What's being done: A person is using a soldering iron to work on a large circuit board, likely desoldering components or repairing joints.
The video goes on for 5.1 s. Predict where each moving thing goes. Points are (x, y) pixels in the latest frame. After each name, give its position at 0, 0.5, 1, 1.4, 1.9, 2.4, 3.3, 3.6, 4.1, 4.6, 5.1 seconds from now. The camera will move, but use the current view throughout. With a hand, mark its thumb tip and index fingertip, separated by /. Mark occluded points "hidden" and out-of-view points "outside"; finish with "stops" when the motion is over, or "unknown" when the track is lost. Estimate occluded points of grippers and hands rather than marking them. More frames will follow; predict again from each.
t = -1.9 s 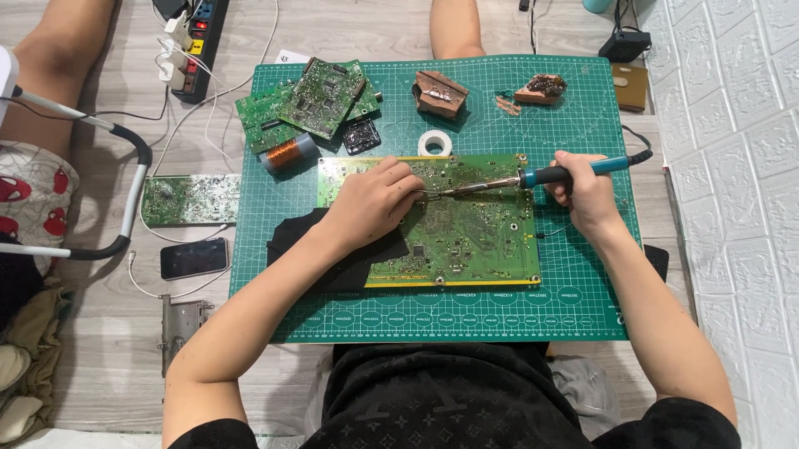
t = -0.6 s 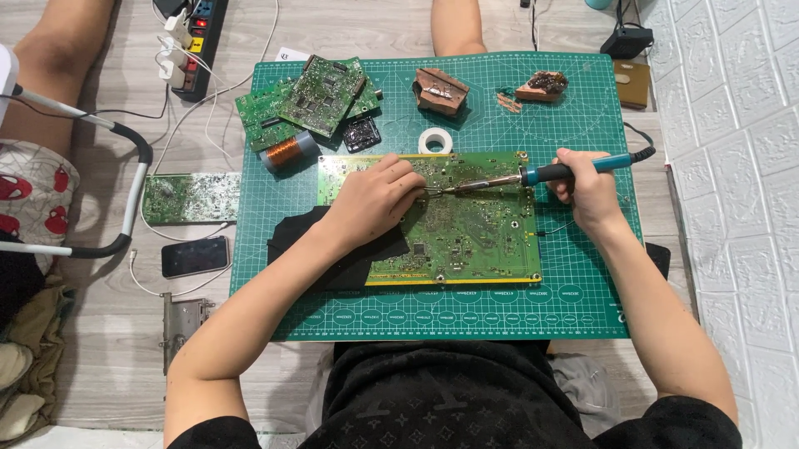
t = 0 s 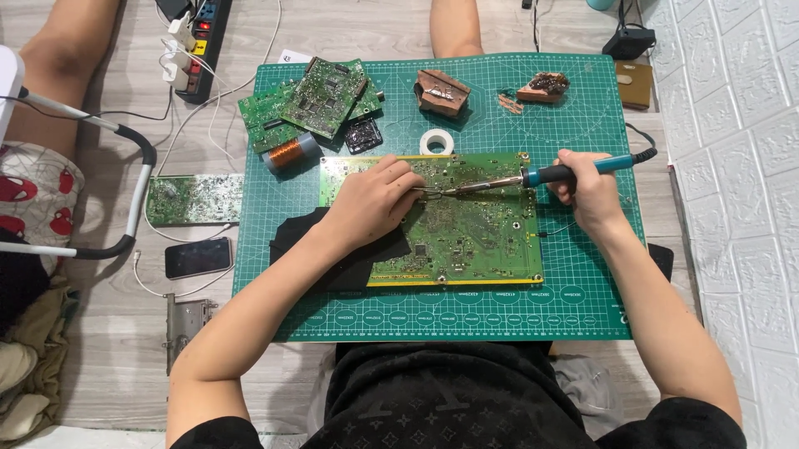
teal and black soldering iron: (532, 178) (533, 176) (537, 175) (546, 172) (553, 168) (554, 166) (561, 167) (565, 170) (556, 172) stops
metal tweezers: (422, 192) (422, 190) (423, 190) (418, 190) (413, 189) (415, 191) (413, 183) (415, 185) (414, 178) (415, 175) (411, 172)
left hand: (424, 185)/(418, 185) (422, 185)/(418, 184) (420, 189)/(418, 186) (416, 192)/(414, 187) (416, 193)/(411, 187) (416, 196)/(411, 188) (410, 188)/(414, 179) (407, 191)/(408, 181) (403, 179)/(408, 177) (408, 178)/(415, 172) (407, 175)/(417, 159)
right hand: (567, 149)/(558, 182) (565, 148)/(558, 181) (568, 147)/(561, 177) (579, 144)/(570, 174) (586, 142)/(580, 178) (589, 140)/(582, 175) (591, 143)/(583, 170) (597, 146)/(588, 172) (589, 147)/(582, 177) stops

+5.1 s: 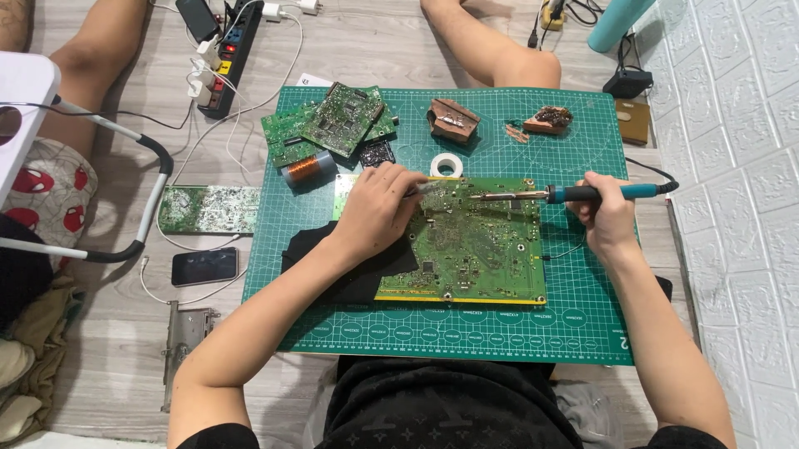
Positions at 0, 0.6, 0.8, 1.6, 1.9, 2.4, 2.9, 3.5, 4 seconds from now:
teal and black soldering iron: (558, 193) (543, 201) (540, 201) (537, 202) (535, 202) (536, 200) (540, 199) (550, 196) (553, 196)
metal tweezers: (421, 188) (424, 200) stops
left hand: (417, 191)/(428, 177) (421, 199)/(426, 193) (422, 202)/(426, 197) (426, 201)/(424, 203) (425, 203)/(425, 202) (425, 203)/(425, 202) (421, 210)/(418, 202) stops
right hand: (591, 170)/(584, 201) (572, 175)/(566, 208) (569, 176)/(564, 209) (569, 174)/(563, 209) (566, 175)/(559, 209) (568, 176)/(562, 209) (570, 174)/(563, 191) (581, 175)/(574, 189) (584, 174)/(575, 193)

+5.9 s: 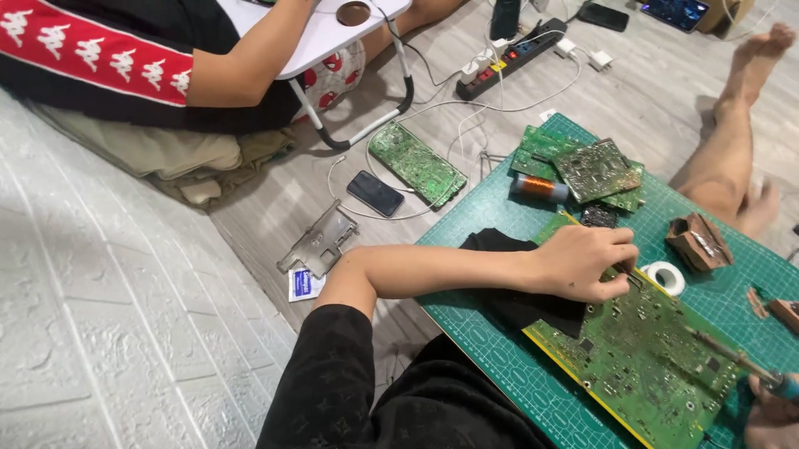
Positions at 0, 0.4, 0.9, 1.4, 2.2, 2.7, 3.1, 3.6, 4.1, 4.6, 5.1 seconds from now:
teal and black soldering iron: (774, 380) outside outside outside outside (780, 395) (769, 389) stops
metal tweezers: (627, 272) (639, 283) (649, 279) (647, 296) (641, 303) (646, 306) (650, 311) stops
left hand: (621, 277)/(617, 266) (638, 291)/(638, 280) (645, 287)/(648, 277) (642, 302)/(649, 295) (638, 306)/(643, 300) (640, 305)/(648, 302) (643, 307)/(652, 309) stops
right hand: (777, 381)/(783, 376) outside outside outside outside outside outside outside outside stops

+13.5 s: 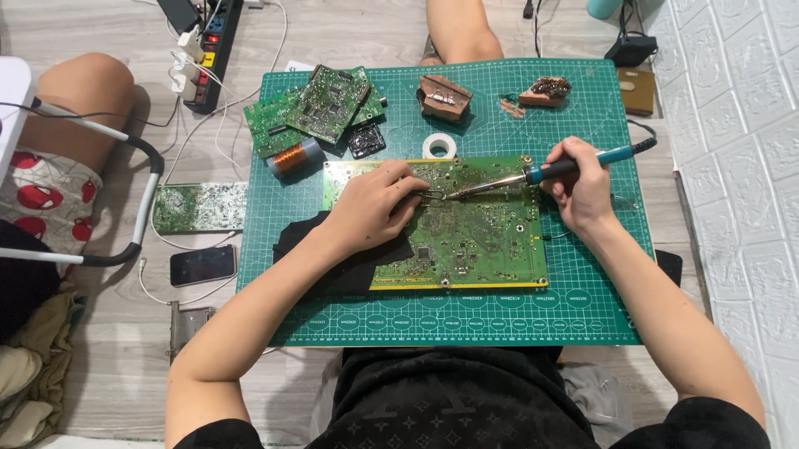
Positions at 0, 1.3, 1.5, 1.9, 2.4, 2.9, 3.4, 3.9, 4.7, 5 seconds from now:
right hand: (570, 139)/(550, 162) (568, 141)/(549, 162) (569, 141)/(548, 162) (570, 140)/(550, 160) (574, 138)/(553, 158) (584, 136)/(562, 158) stops

